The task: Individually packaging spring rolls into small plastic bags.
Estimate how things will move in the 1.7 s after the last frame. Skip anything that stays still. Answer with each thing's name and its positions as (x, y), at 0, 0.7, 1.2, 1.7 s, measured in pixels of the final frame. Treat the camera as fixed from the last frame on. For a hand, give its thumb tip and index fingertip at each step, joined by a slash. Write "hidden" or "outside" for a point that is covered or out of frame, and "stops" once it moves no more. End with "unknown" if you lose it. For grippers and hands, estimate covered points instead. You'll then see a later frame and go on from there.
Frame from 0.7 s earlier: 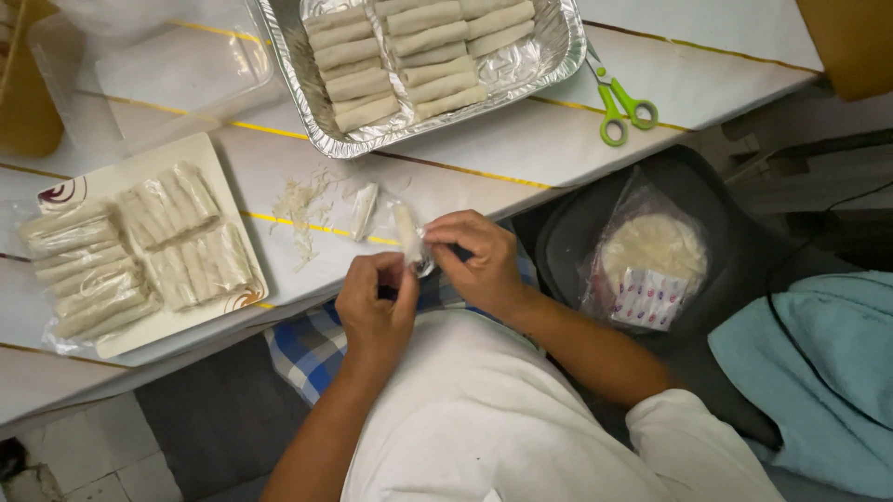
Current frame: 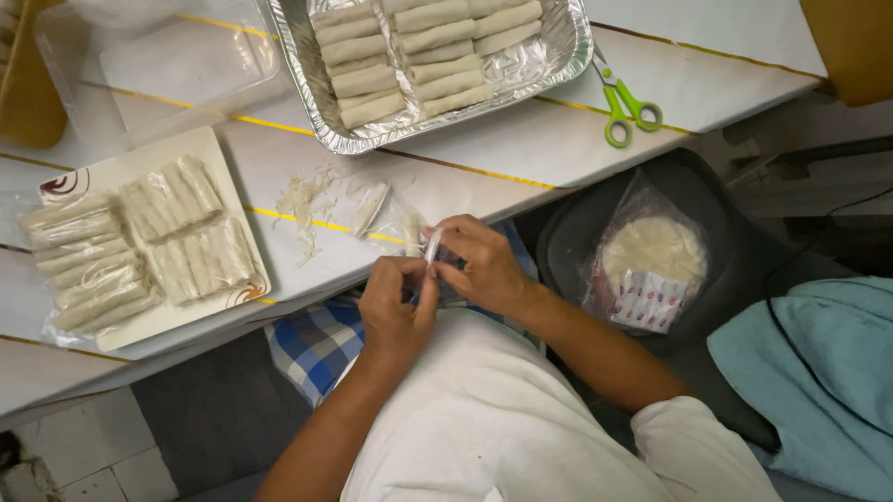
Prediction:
right hand: (426, 256)/(431, 246) (420, 258)/(432, 255) (428, 251)/(425, 255) (446, 251)/(450, 231)

